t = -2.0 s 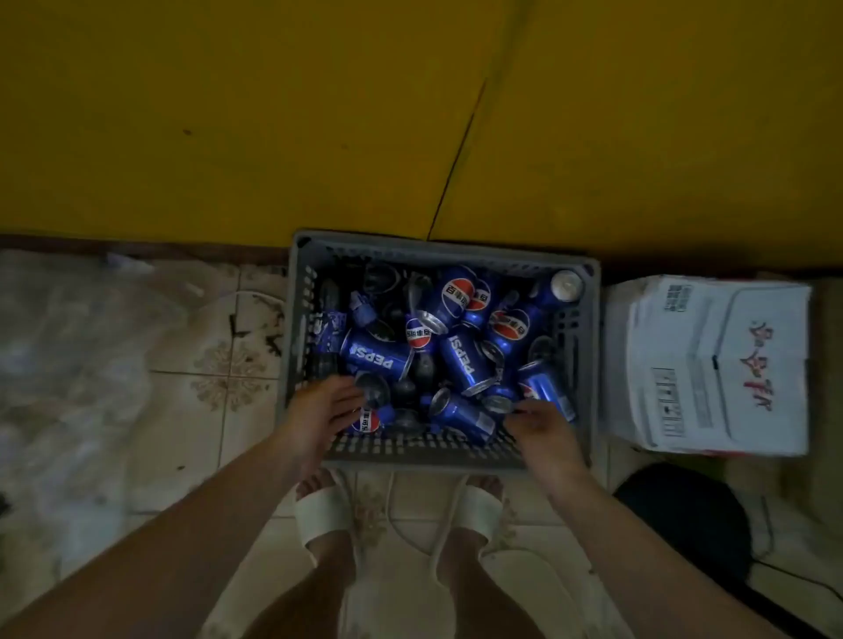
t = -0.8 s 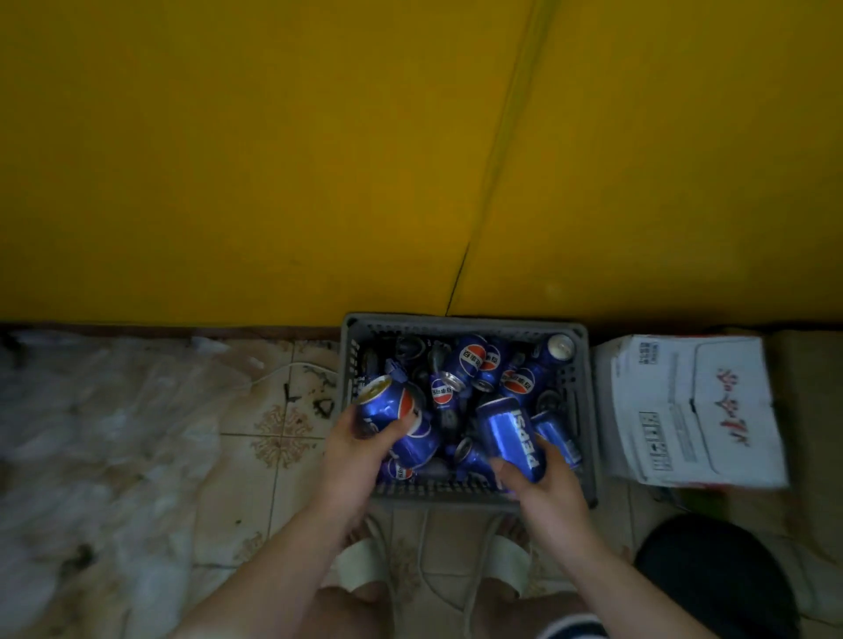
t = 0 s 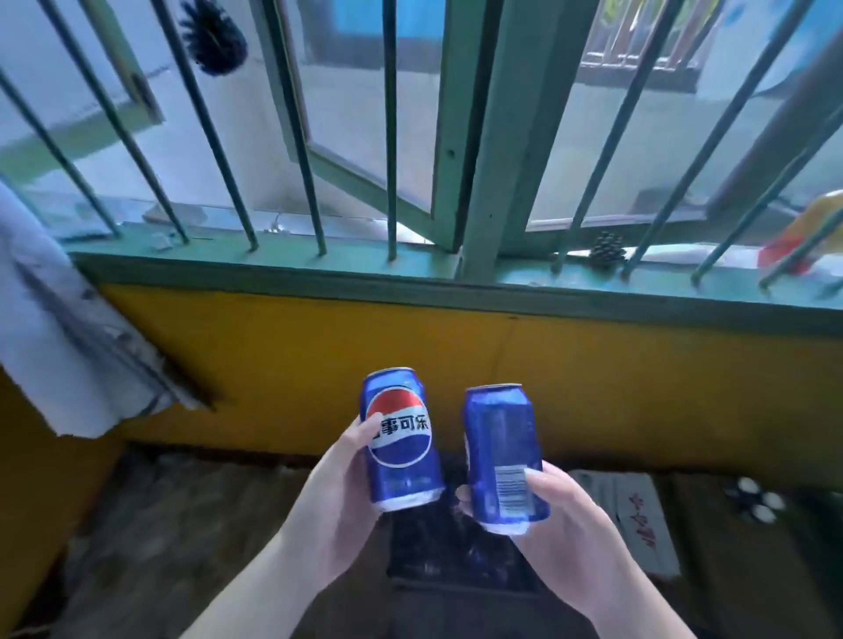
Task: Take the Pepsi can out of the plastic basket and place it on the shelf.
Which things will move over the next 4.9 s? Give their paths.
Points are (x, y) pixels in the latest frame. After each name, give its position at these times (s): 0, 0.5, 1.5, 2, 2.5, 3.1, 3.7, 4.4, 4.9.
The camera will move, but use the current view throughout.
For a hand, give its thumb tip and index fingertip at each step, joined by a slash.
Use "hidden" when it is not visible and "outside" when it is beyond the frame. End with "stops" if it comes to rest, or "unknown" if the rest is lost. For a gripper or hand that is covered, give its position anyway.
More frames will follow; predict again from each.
blue Pepsi can: (400, 439) (386, 453) outside hidden hidden hidden hidden hidden hidden
blue Pepsi can: (504, 457) (525, 466) outside hidden hidden hidden hidden hidden hidden
left hand: (392, 419)/(409, 419) (390, 436)/(393, 428) outside unknown
right hand: (514, 476)/(469, 462) (533, 466)/(476, 435) outside unknown

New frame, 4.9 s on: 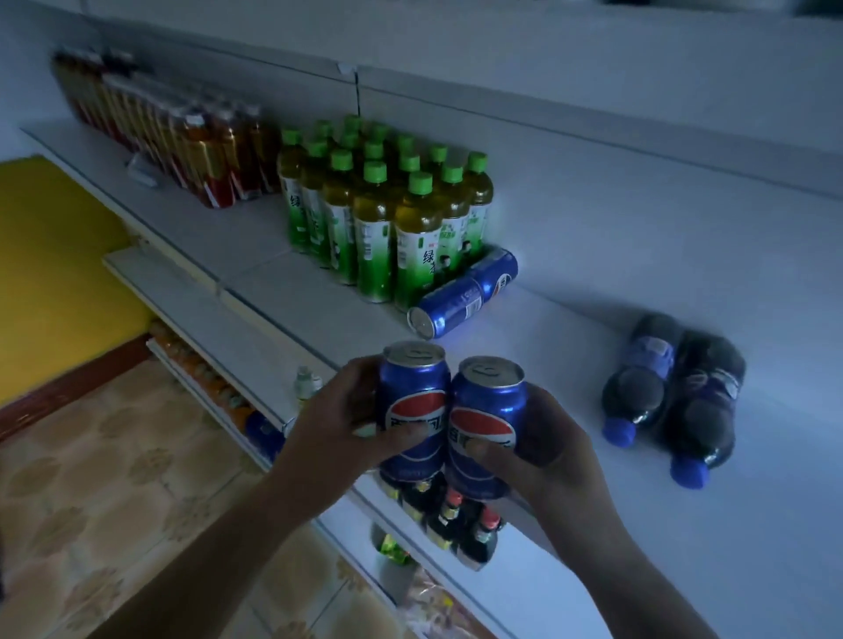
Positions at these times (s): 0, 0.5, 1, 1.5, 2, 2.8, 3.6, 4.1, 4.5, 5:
blue Pepsi can: (412, 411) (453, 329) (439, 321) (472, 301) (511, 277) (525, 269) (516, 253) hidden hidden hidden
blue Pepsi can: (483, 427) (501, 364) (479, 347) (505, 326) (546, 292) (561, 281) (553, 269) hidden hidden hidden
left hand: (429, 434)/(403, 372) (467, 372)/(479, 322) (442, 370)/(476, 307) (473, 338)/(502, 296) (511, 287)/(539, 262) (515, 275)/(547, 252) (532, 398)/(540, 393) outside unknown
right hand: (467, 452)/(487, 392) (491, 389)/(522, 352) (487, 410)/(532, 330) (506, 371)/(540, 315) (546, 320)/(573, 266) (559, 313)/(589, 258) (573, 438)/(566, 418) outside unknown

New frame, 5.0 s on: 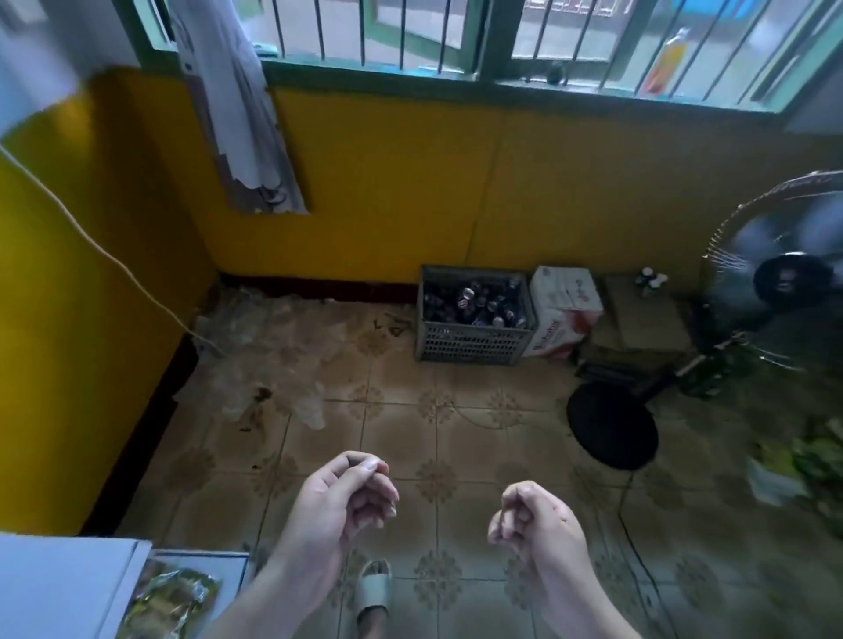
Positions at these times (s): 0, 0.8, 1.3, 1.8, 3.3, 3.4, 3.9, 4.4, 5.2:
blue Pepsi can: hidden (473, 287) (473, 287) (473, 287) (473, 287) (473, 285) (485, 274) (486, 217) (507, 100)
blue Pepsi can: hidden (514, 313) (514, 313) (514, 313) (509, 317) (510, 318) (499, 278) (507, 223) (533, 104)
left hand: (370, 466)/(382, 476) (490, 238)/(501, 238) (482, 194)/(489, 193) (478, 177)/(482, 178) (478, 294)/(463, 286) (479, 288)/(467, 289) (489, 275)/(485, 281) (496, 221)/(487, 223) (513, 90)/(506, 95)
right hand: (517, 491)/(502, 507) (580, 295)/(565, 284) (567, 238)/(557, 234) (556, 225)/(548, 221) (505, 321)/(517, 313) (504, 319)/(518, 318) (495, 274)/(498, 276) (500, 217)/(506, 225) (531, 94)/(528, 102)

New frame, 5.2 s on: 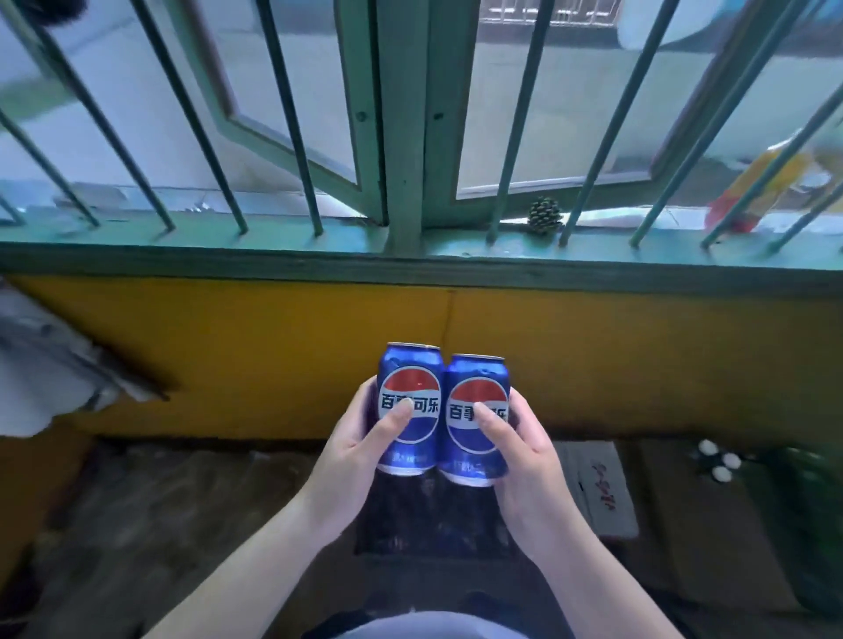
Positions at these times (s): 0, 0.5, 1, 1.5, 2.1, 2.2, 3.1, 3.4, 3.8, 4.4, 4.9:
blue Pepsi can: (408, 408) (516, 484) hidden hidden hidden hidden hidden hidden hidden hidden hidden
blue Pepsi can: (474, 419) (495, 435) hidden hidden hidden hidden hidden hidden hidden hidden hidden
left hand: (415, 406)/(411, 380) (487, 482)/(399, 429) unknown
right hand: (465, 407)/(469, 385) (481, 427)/(448, 394) outside unknown

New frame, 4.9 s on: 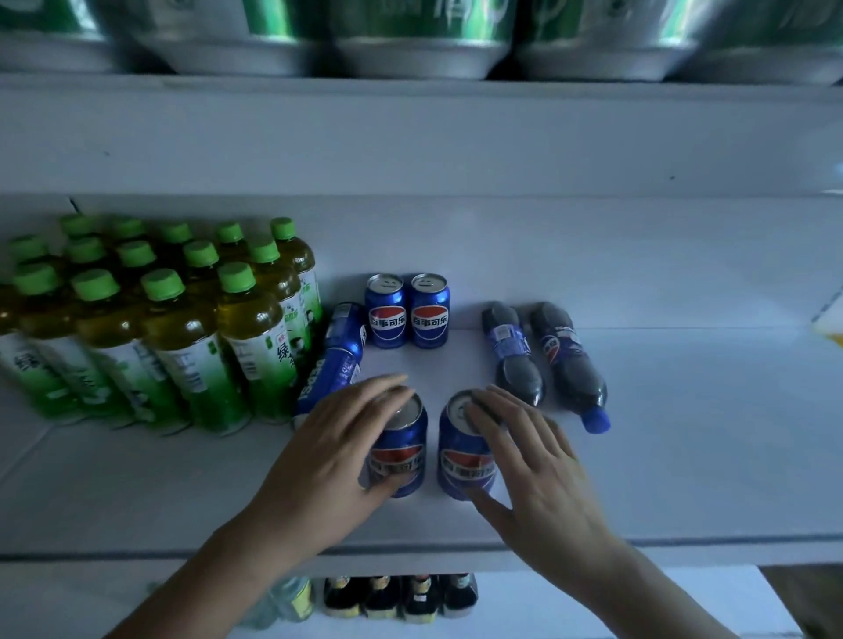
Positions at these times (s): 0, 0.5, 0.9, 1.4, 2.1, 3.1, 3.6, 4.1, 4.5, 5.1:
blue Pepsi can: (396, 445) (394, 415) (391, 365) (385, 340) (385, 342) (512, 384) hidden hidden hidden hidden
blue Pepsi can: (466, 445) (453, 410) (456, 359) (462, 319) (467, 310) (604, 349) hidden hidden hidden hidden
left hand: (406, 478)/(408, 388) (400, 441)/(408, 373) (396, 385)/(403, 330) (391, 360)/(397, 311) (392, 359)/(398, 310) (733, 582)/(738, 576) outside outside outside unknown
right hand: (464, 482)/(467, 405) (460, 446)/(464, 373) (459, 389)/(462, 324) (466, 344)/(464, 289) (471, 337)/(469, 285) outside outside outside unknown

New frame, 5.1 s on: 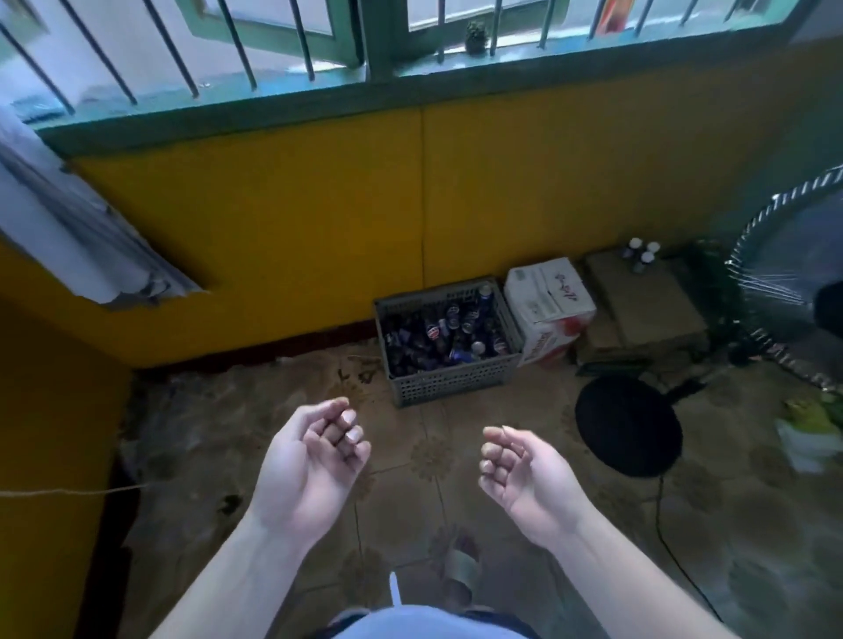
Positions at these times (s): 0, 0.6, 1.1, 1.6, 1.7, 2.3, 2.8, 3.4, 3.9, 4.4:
blue Pepsi can: (462, 356) (462, 356) (462, 356) (462, 356) (462, 356) (466, 356) (469, 364) (417, 309) (386, 215) (359, 180)
blue Pepsi can: (498, 344) (498, 344) (498, 344) (498, 344) (498, 344) (495, 338) (498, 343) (480, 302) (467, 212) (466, 141)
left hand: (338, 405)/(350, 404) (375, 254)/(383, 255) (442, 184)/(447, 185) (439, 250)/(446, 249) (441, 266)/(448, 268) (460, 337)/(442, 348) (462, 345)/(441, 353) (409, 301)/(411, 311) (377, 199)/(369, 219) (336, 142)/(348, 160)
right hand: (501, 432)/(485, 434) (501, 298)/(488, 297) (516, 245)/(505, 244) (532, 270)/(524, 270) (522, 273)/(515, 273) (476, 335)/(483, 339) (473, 334)/(487, 338) (478, 290)/(484, 287) (468, 194)/(468, 201) (479, 109)/(467, 115)

